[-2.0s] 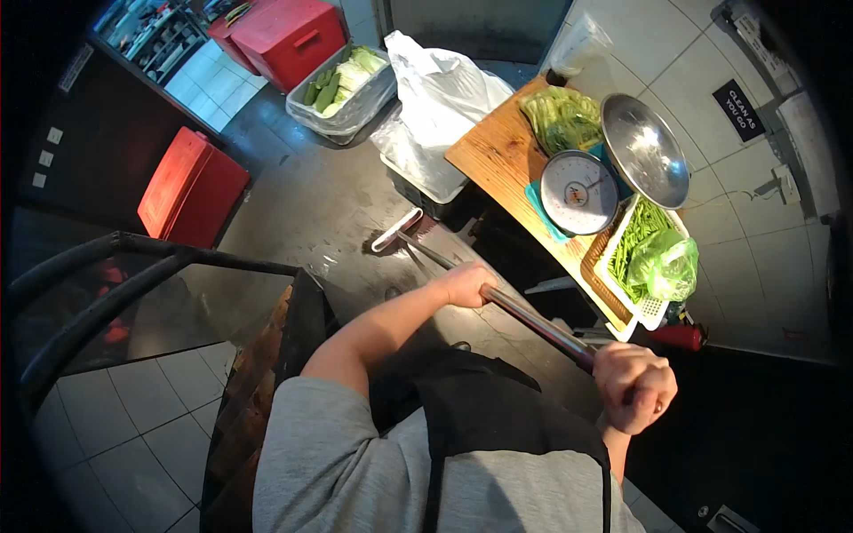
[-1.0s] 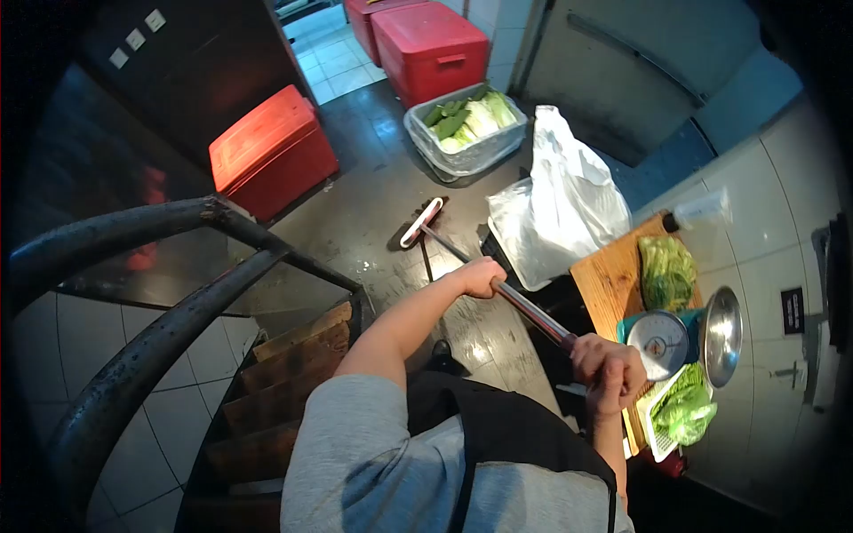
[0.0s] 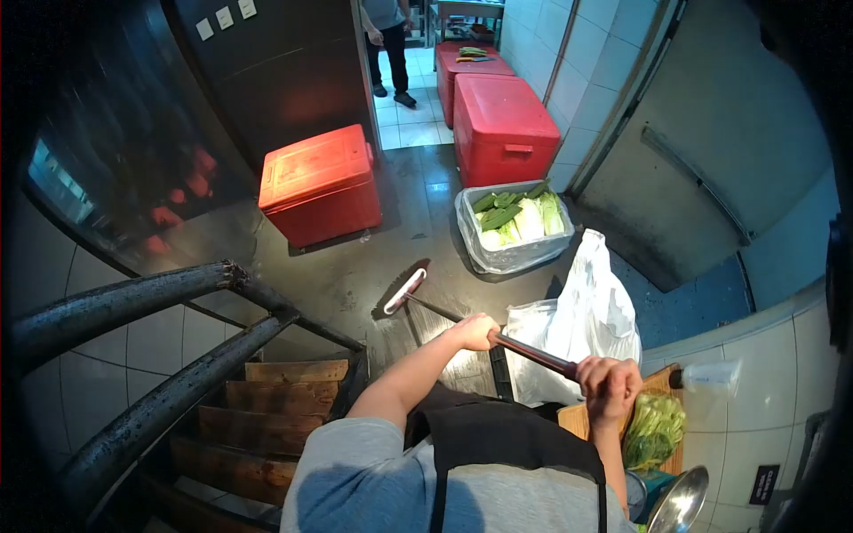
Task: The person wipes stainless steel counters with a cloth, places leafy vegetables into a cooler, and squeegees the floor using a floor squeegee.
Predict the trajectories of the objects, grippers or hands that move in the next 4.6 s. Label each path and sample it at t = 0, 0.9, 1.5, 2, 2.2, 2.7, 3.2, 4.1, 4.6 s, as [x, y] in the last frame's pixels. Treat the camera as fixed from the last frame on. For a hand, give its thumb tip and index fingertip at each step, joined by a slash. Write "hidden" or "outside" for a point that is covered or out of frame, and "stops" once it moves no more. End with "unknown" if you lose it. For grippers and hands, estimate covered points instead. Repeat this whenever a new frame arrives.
long-handled floor broom with white head: [504, 341] [412, 191] [397, 190] [339, 207] [314, 198] [359, 180] [349, 171] [307, 150] [390, 126]
left hand: [495, 340]/[491, 339] [436, 228]/[435, 226] [467, 203]/[464, 206] [365, 233]/[361, 235] [371, 216]/[370, 214] [378, 211]/[375, 212] [370, 204]/[370, 203] [330, 182]/[331, 182] [403, 165]/[402, 166]
right hand: [628, 371]/[617, 382] [461, 105]/[469, 126] [535, 13]/[527, 31] [385, 131]/[393, 149] [419, 95]/[425, 113] [405, 93]/[410, 107] [384, 62]/[388, 75] [325, 67]/[333, 82] [466, 23]/[454, 31]

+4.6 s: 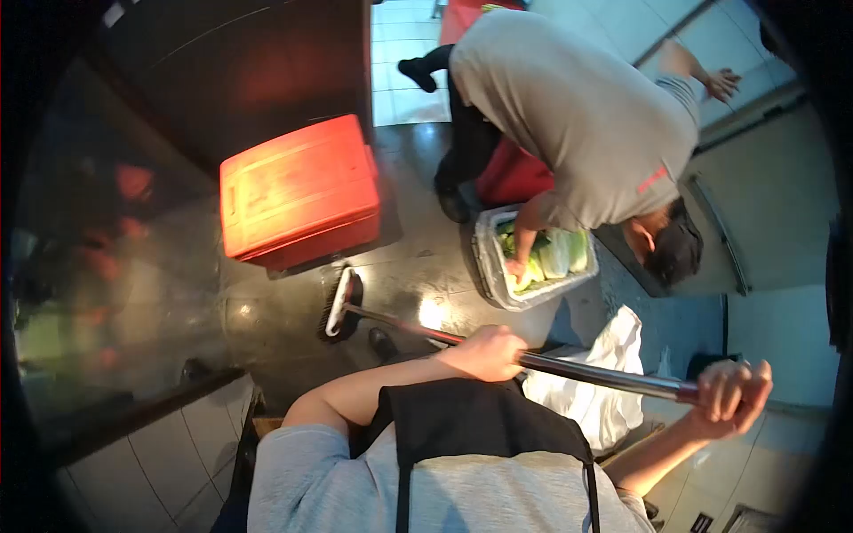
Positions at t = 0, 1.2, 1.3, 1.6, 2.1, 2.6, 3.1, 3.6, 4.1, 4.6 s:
long-handled floor broom with white head: [528, 360] [596, 346] [600, 346] [611, 343] [592, 383] [542, 401] [543, 410] [526, 443] [491, 441] [542, 401]
left hand: [509, 361]/[505, 356] [558, 354]/[554, 344] [556, 348]/[551, 340] [563, 347]/[559, 341] [538, 369]/[525, 363] [494, 382]/[487, 378] [494, 392]/[485, 387] [502, 397]/[484, 393] [484, 398]/[475, 394] [512, 377]/[508, 367]
right hand: [764, 380]/[748, 386] [744, 387]/[729, 396] [746, 387]/[730, 391] [751, 387]/[733, 387] [689, 463]/[690, 457] outside outside outside outside [661, 512]/[670, 494]

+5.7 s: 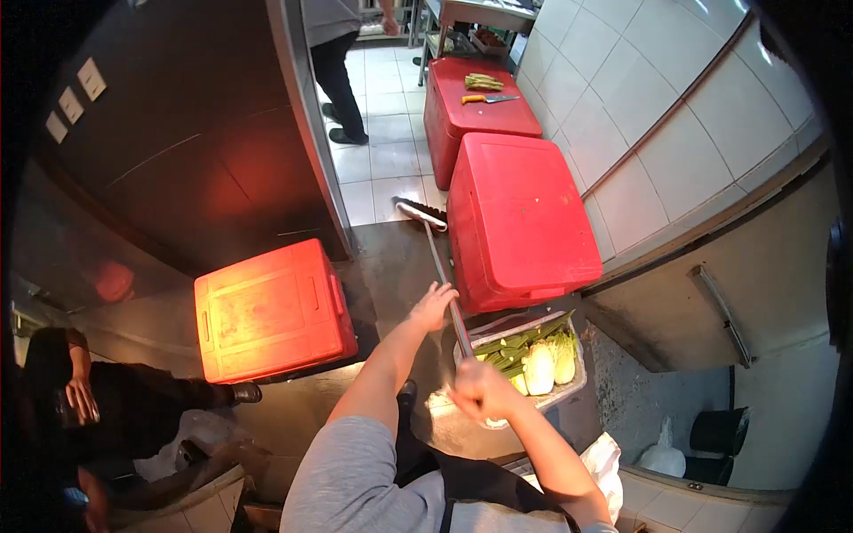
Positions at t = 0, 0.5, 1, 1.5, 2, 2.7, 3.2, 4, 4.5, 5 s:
long-handled floor broom with white head: [449, 296] [521, 352] [544, 399] [562, 470] [488, 465] [483, 468] [495, 450] [398, 469] [350, 453] [291, 456]
left hand: [445, 318]/[456, 296] [521, 355]/[512, 351] [542, 369]/[532, 368] [542, 431]/[534, 429] [486, 410]/[481, 415] [479, 434]/[472, 431] [484, 437]/[478, 430] [384, 455]/[379, 445] [365, 431]/[359, 426] [325, 442]/[316, 435]
right hand: [451, 404]/[475, 403] [681, 427]/[661, 448] [692, 492]/[679, 495] [762, 485]/[744, 495] outside [668, 487]/[651, 495] [676, 406]/[664, 434] [530, 451]/[524, 463] [457, 454]/[461, 466] [321, 499]/[353, 517]

